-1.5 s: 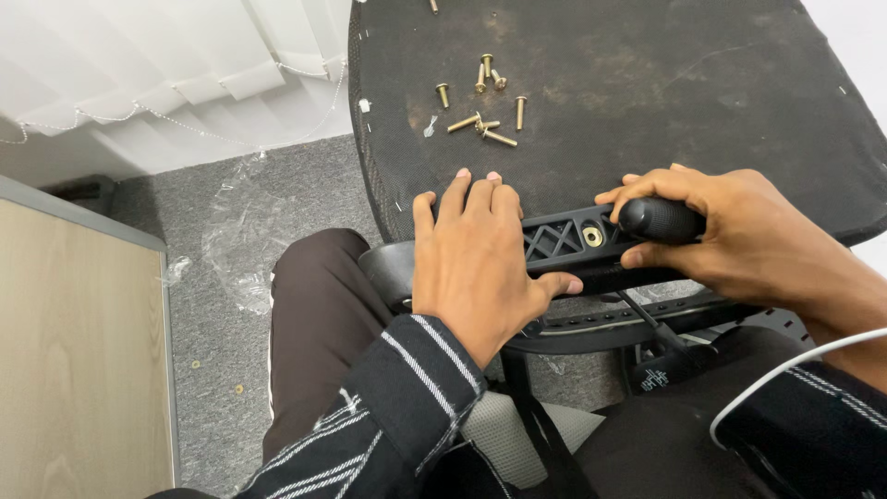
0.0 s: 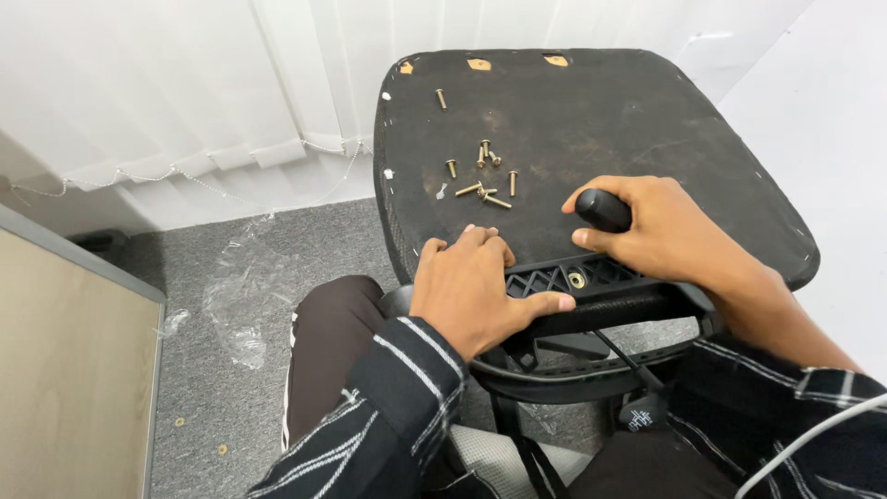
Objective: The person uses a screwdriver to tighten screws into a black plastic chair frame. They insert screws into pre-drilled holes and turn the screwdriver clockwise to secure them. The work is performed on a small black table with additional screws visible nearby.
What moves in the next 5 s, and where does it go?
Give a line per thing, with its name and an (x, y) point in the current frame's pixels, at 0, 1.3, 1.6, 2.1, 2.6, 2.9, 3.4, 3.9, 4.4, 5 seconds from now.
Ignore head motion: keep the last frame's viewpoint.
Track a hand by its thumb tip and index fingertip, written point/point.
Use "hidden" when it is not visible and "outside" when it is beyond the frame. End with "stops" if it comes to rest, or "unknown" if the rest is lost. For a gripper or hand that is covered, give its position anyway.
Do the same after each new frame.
black-handled screwdriver: (603, 211) (534, 207) (539, 194) (543, 196) (504, 233) (494, 247) (494, 248) (521, 216) (620, 87) (547, 140)
brass screw: hidden (509, 231) (510, 213) (508, 226) (474, 259) (468, 268) (466, 273) (470, 270) (468, 259) (467, 260)
left hand: (565, 309)/(498, 268) (487, 313)/(473, 248) (483, 310)/(474, 245) (490, 311)/(477, 245) (488, 308)/(475, 249) (486, 310)/(473, 252) (486, 315)/(474, 252) (479, 297)/(465, 268) (474, 274)/(464, 261) (467, 273)/(462, 261)
right hand: (576, 238)/(573, 209) (523, 238)/(508, 221) (525, 225)/(517, 211) (515, 231)/(505, 211) (486, 263)/(478, 246) (482, 270)/(473, 249) (475, 276)/(475, 263) (485, 259)/(480, 231) outside/(643, 5) outside/(570, 50)

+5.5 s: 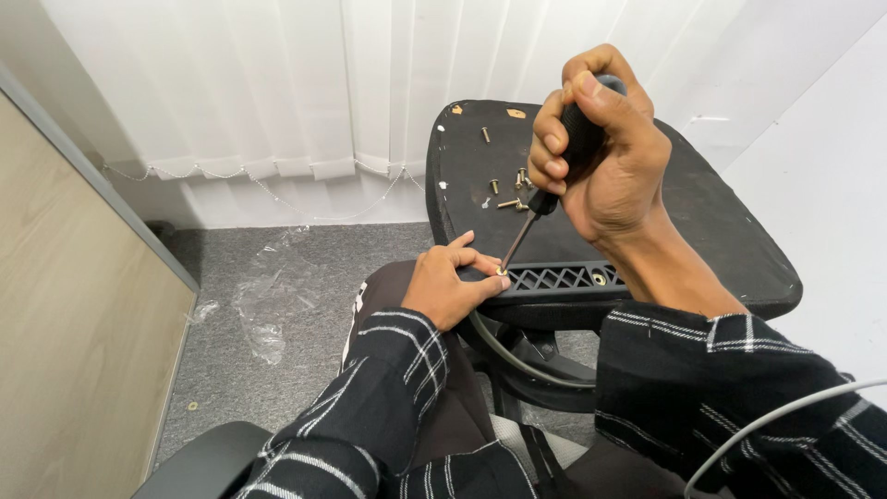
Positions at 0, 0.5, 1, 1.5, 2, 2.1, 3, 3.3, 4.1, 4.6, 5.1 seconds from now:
black-handled screwdriver: (565, 164) (554, 155) (537, 153) (544, 153) (548, 157) (551, 155) (538, 152) (532, 154) (547, 155) (549, 158) (556, 159)
right hand: (589, 76)/(576, 98) (589, 72)/(557, 100) (561, 127)/(531, 64) (542, 132)/(556, 57) (563, 150)/(553, 72) (564, 149)/(560, 68) (536, 145)/(539, 55) (539, 140)/(530, 59) (543, 145)/(544, 66) (559, 149)/(557, 64) (564, 150)/(564, 71)

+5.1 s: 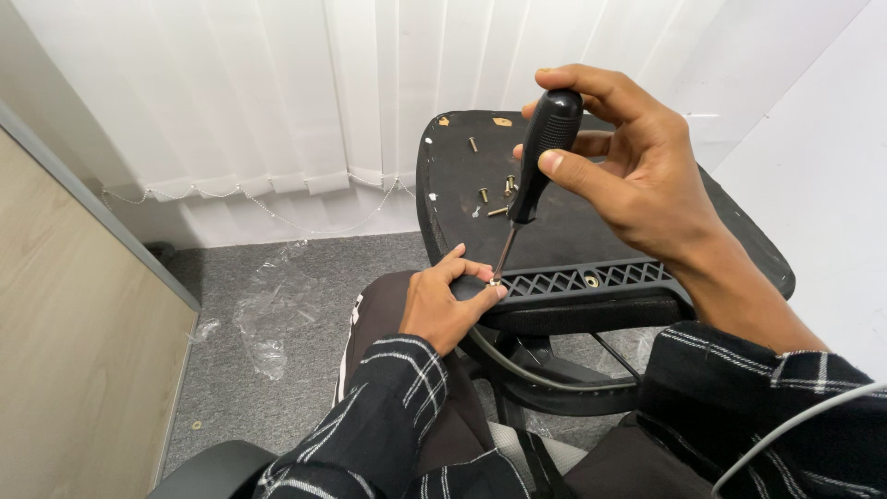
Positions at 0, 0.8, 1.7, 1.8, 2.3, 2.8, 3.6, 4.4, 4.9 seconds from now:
right hand: (546, 160)/(540, 82) (540, 161)/(533, 74) (551, 139)/(545, 68) (548, 142)/(551, 76) (543, 153)/(543, 76) (532, 159)/(539, 90) (533, 154)/(567, 90) (548, 153)/(573, 100) (566, 159)/(583, 106)

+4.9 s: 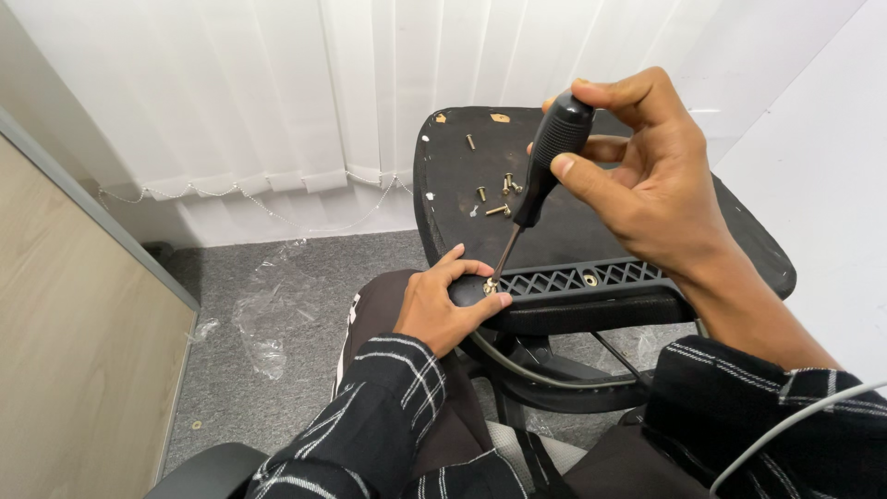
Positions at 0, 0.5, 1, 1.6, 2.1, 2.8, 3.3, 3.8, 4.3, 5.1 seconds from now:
right hand: (564, 159)/(581, 105) (571, 167)/(589, 107) (574, 154)/(598, 100) (574, 160)/(596, 93) (545, 166)/(565, 100) (547, 162)/(552, 98) (536, 166)/(542, 106) (542, 155)/(560, 98) (537, 162)/(561, 110) (550, 169)/(564, 107)

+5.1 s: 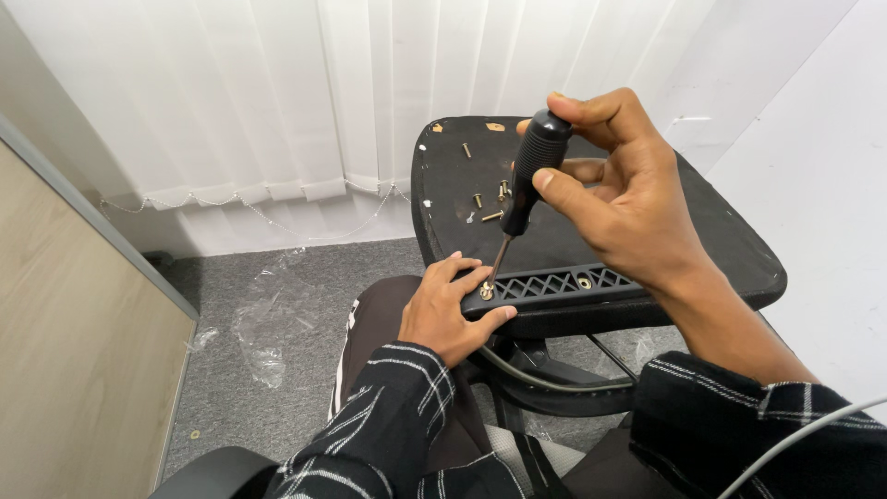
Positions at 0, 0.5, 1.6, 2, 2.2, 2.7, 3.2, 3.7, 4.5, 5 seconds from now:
left hand: (512, 313)/(487, 273) (513, 312)/(488, 270) (491, 295)/(488, 275) (492, 296)/(488, 275) (505, 304)/(487, 275) (517, 323)/(487, 272) stops
right hand: (543, 175)/(556, 115) (553, 171)/(576, 113) (542, 177)/(563, 126) (550, 181)/(568, 133) (547, 180)/(566, 127) (549, 178)/(560, 133) (548, 177)/(561, 125) (550, 180)/(567, 123) (541, 181)/(566, 127) (532, 183)/(549, 122)

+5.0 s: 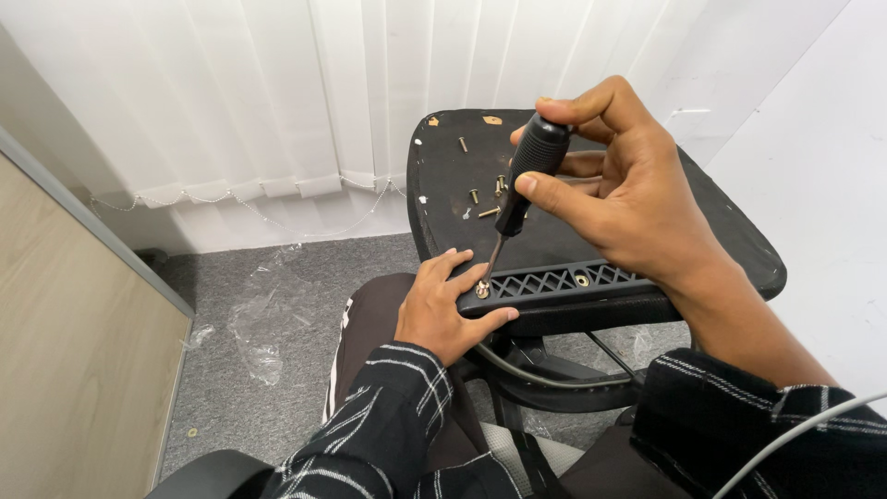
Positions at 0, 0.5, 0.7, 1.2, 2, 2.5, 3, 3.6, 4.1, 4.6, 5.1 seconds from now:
left hand: (512, 317)/(483, 270) (512, 316)/(483, 269) (513, 316)/(484, 269) (513, 317)/(484, 270) (513, 316)/(484, 270) (513, 316)/(485, 269) (499, 295)/(486, 269) (493, 293)/(486, 268) (507, 300)/(483, 271) (510, 312)/(482, 271) (510, 311)/(482, 271)
right hand: (528, 179)/(544, 116) (531, 176)/(540, 115) (529, 168)/(549, 112) (533, 165)/(559, 112) (548, 169)/(551, 110) (549, 175)/(557, 122) (545, 166)/(558, 107) (550, 163)/(562, 108) (532, 168)/(552, 110) (529, 164)/(544, 114) (544, 167)/(557, 112)

